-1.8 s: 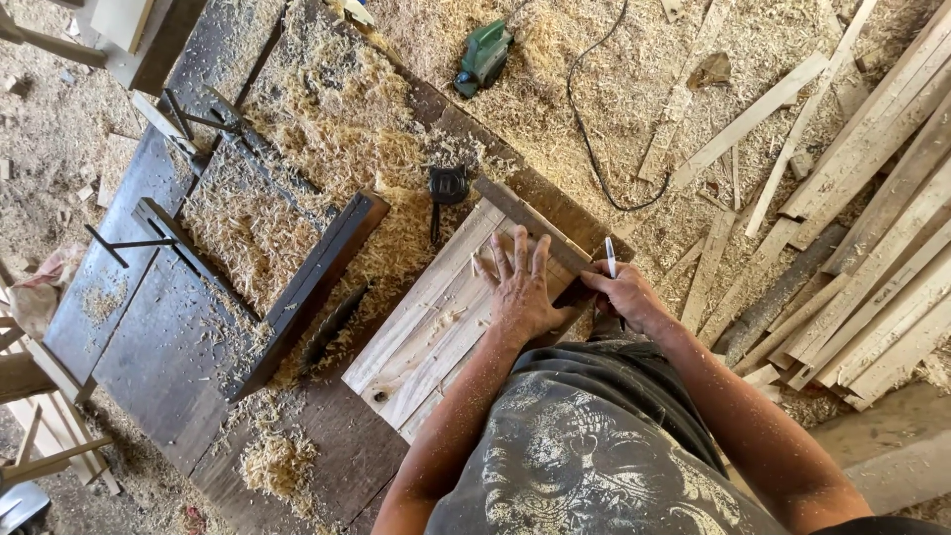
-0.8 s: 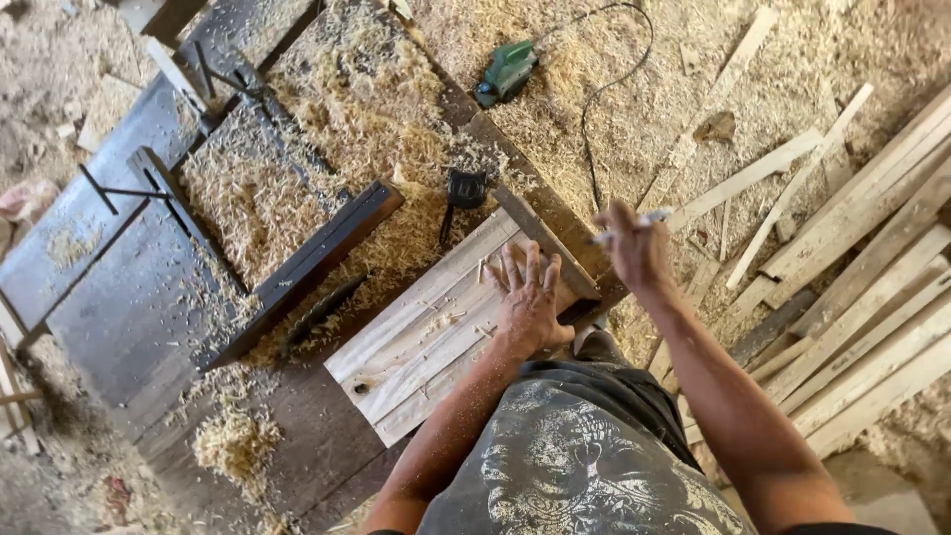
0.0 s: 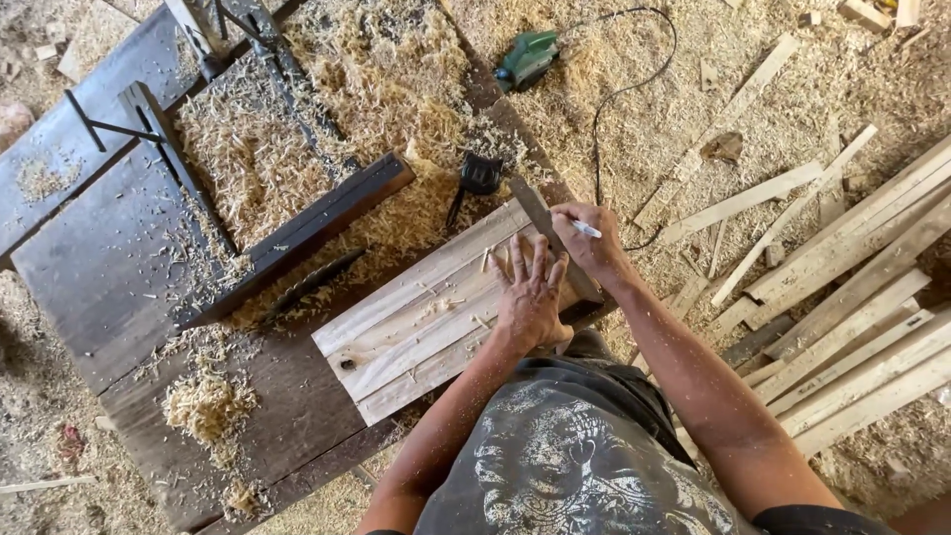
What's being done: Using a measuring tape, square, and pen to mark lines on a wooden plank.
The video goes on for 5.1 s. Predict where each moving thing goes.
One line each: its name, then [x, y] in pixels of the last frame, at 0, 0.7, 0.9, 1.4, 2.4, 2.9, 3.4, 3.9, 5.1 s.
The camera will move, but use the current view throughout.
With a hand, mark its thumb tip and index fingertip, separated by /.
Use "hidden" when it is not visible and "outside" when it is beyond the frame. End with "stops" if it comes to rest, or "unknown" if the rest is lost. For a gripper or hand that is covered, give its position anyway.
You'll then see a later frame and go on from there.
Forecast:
try square with metal blade and dark handle: [556, 241] [559, 242] [557, 240] [559, 243] [532, 246] [478, 271] [478, 271] [483, 269] [488, 244]
white pen: [582, 226] [606, 249] [611, 262] [636, 305] [576, 342] [620, 321] [635, 278] [592, 271] [612, 269]
left hand: [568, 336]/[561, 256] [576, 337]/[561, 253] [575, 336]/[561, 253] [571, 336]/[563, 255] [510, 276]/[501, 249] [490, 275]/[484, 258] [493, 277]/[486, 259] [493, 276]/[488, 258] [498, 258]/[489, 253]
right hand: [559, 213]/[553, 208] [577, 237]/[571, 232] [585, 250]/[579, 242] [609, 291]/[603, 282] [547, 344]/[541, 338] [596, 302]/[577, 312] [626, 262]/[587, 273] [570, 250]/[570, 252] [573, 276]/[568, 290]

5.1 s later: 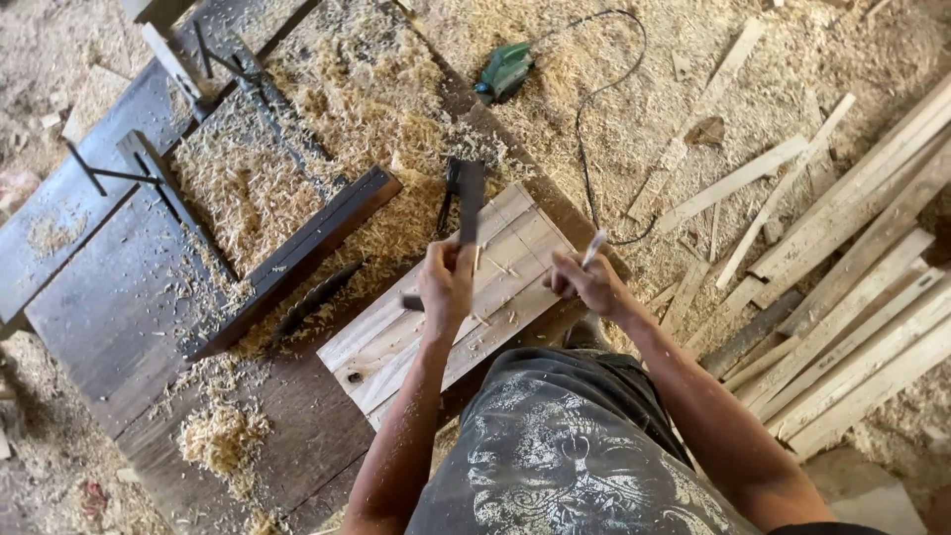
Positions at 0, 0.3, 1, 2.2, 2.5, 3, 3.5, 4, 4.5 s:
try square with metal blade and dark handle: [467, 238] [526, 259] [543, 245] [542, 239] [538, 234] [543, 242] [547, 246] [482, 263] [396, 358]
white pen: [590, 253] [579, 290] [596, 276] [551, 191] [545, 201] [593, 252] [619, 291] [538, 321] [445, 384]
left hand: [478, 250]/[469, 247] [516, 245]/[518, 254] [572, 330]/[538, 246] [561, 324]/[541, 245] [559, 327]/[540, 247] [562, 329]/[543, 245] [565, 331]/[546, 248] [537, 338]/[488, 280] [446, 414]/[427, 403]
right hand: [553, 262]/[550, 278] [560, 300]/[556, 306] [571, 285]/[570, 295] [520, 182]/[518, 183] [519, 191]/[517, 188] [566, 244]/[563, 240] [607, 287]/[612, 304] [530, 315]/[536, 310] [449, 412]/[433, 391]

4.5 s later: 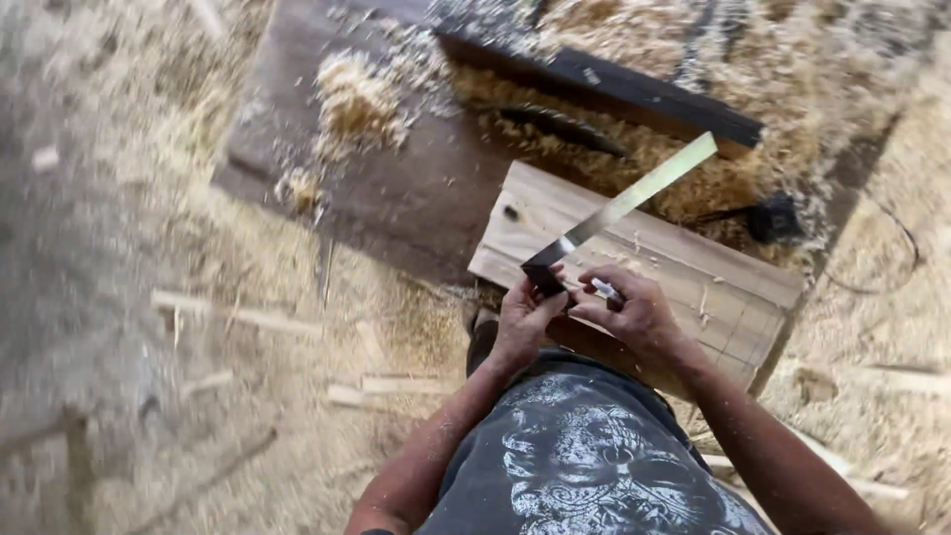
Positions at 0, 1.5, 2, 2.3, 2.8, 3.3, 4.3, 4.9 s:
try square with metal blade and dark handle: [597, 221] [495, 248] [498, 251] [502, 231] [499, 248] [497, 237] [513, 223] [535, 290]
white pen: [603, 288] [498, 205] [502, 179] [473, 234] [496, 184] [529, 114] [432, 296] [704, 249]
left hand: [560, 297]/[558, 271] [498, 292]/[497, 292] [502, 291]/[500, 292] [500, 287]/[500, 286] [502, 291]/[501, 294] [496, 293]/[495, 295] [505, 289]/[506, 293] [491, 323]/[516, 323]
right hand: [576, 306]/[584, 277] [479, 218]/[480, 220] [479, 203]/[484, 204] [468, 259]/[468, 257] [490, 213]/[490, 213] [523, 146]/[521, 146] [446, 282]/[453, 282] [689, 279]/[673, 268]

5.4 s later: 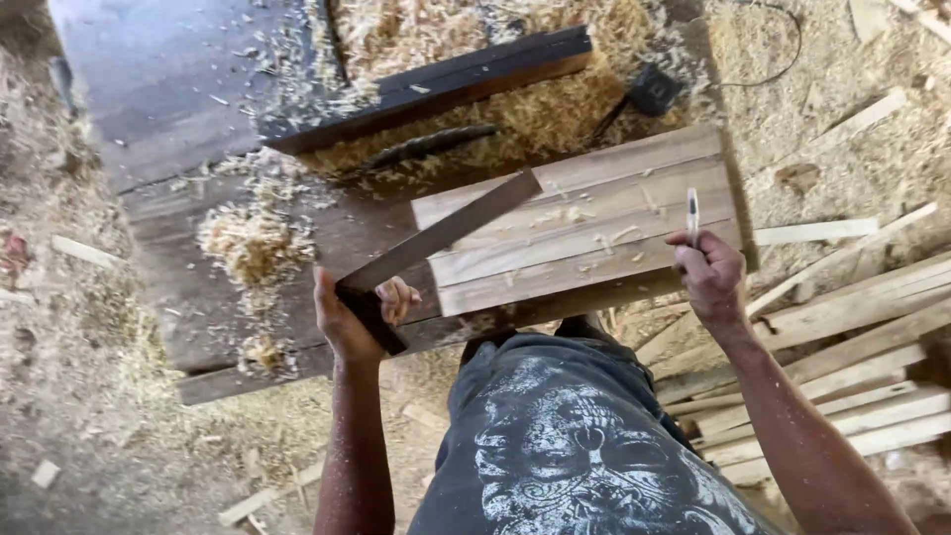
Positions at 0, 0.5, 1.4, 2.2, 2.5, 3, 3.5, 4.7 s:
try square with metal blade and dark handle: [421, 245] [375, 208] [378, 240] [385, 240] [454, 263] [405, 281] [409, 268] [412, 264]
white pen: [692, 221] [601, 258] [539, 262] [419, 301] [458, 318] [444, 259] [429, 216] [394, 275]
left hand: [326, 276]/[387, 297] [378, 284]/[382, 258] [390, 249]/[378, 233] [366, 231]/[392, 220] [457, 344]/[469, 336] [433, 325]/[440, 321] [440, 313]/[445, 314] [442, 309]/[448, 309]
right hand: [679, 250]/[663, 245] [593, 279]/[582, 271] [539, 282]/[533, 275] [423, 330]/[409, 293] [472, 337]/[462, 315] [456, 272]/[470, 272] [443, 233]/[452, 242] [403, 298]/[404, 295]

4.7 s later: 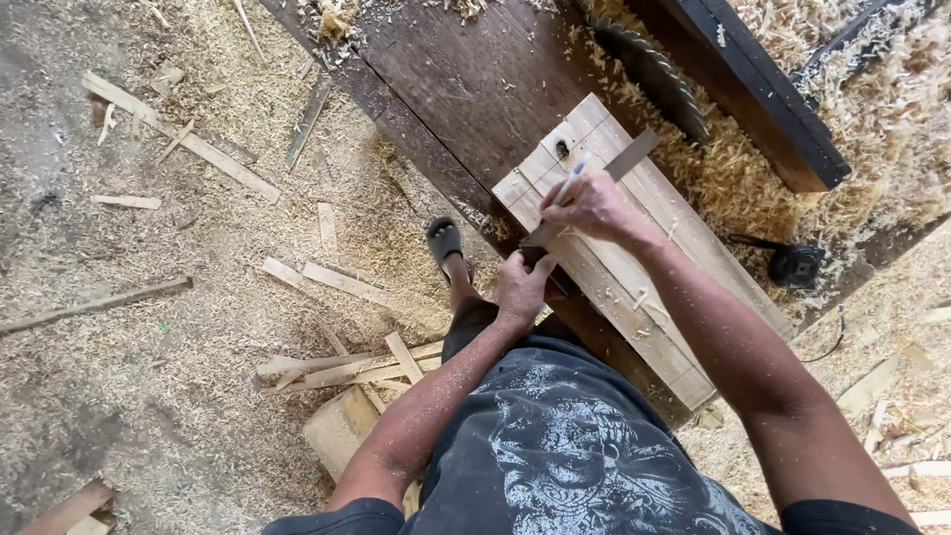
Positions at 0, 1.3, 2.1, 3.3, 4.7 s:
try square with metal blade and dark handle: [580, 198] [586, 192] [524, 190] [536, 140] [616, 44]
white pen: [566, 189] [518, 226] [684, 207] [697, 357] [680, 287]
left hand: [551, 254]/[547, 256] [554, 252]/[547, 257] [509, 264]/[507, 251] [538, 128]/[559, 97] [578, 77]/[603, 52]
right hand: [546, 211]/[546, 208] [536, 214]/[542, 215] [637, 223]/[636, 220] [670, 330]/[663, 330] [658, 267]/[649, 257]

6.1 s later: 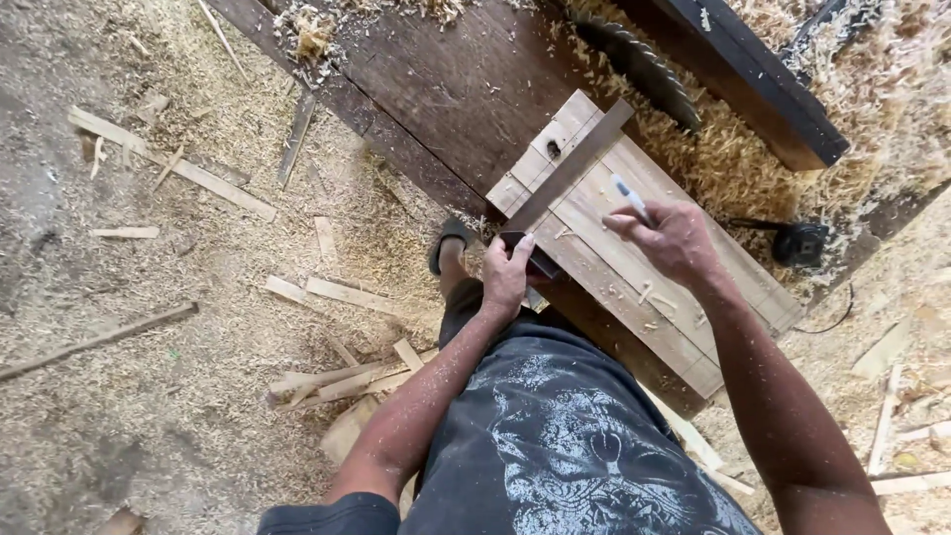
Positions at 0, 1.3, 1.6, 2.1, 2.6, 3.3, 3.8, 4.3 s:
try square with metal blade and dark handle: [556, 183] [548, 192] [551, 196] [565, 178] [554, 195] [559, 190] [565, 181] [320, 111]
white pen: [633, 202] [608, 147] [608, 159] [537, 180] [562, 155] [638, 76] [489, 212] [705, 249]
left hand: [530, 238]/[529, 242] [528, 240]/[527, 252] [529, 241]/[527, 250] [532, 242]/[527, 245] [533, 244]/[530, 250] [531, 245]/[527, 253] [531, 248]/[525, 252] [364, 173]/[353, 173]
right hand: [617, 225]/[615, 226] [568, 166]/[564, 168] [568, 174]/[565, 174] [518, 206]/[515, 206] [547, 179]/[546, 179] [616, 105]/[606, 107] [501, 213]/[508, 223] [657, 246]/[654, 246]

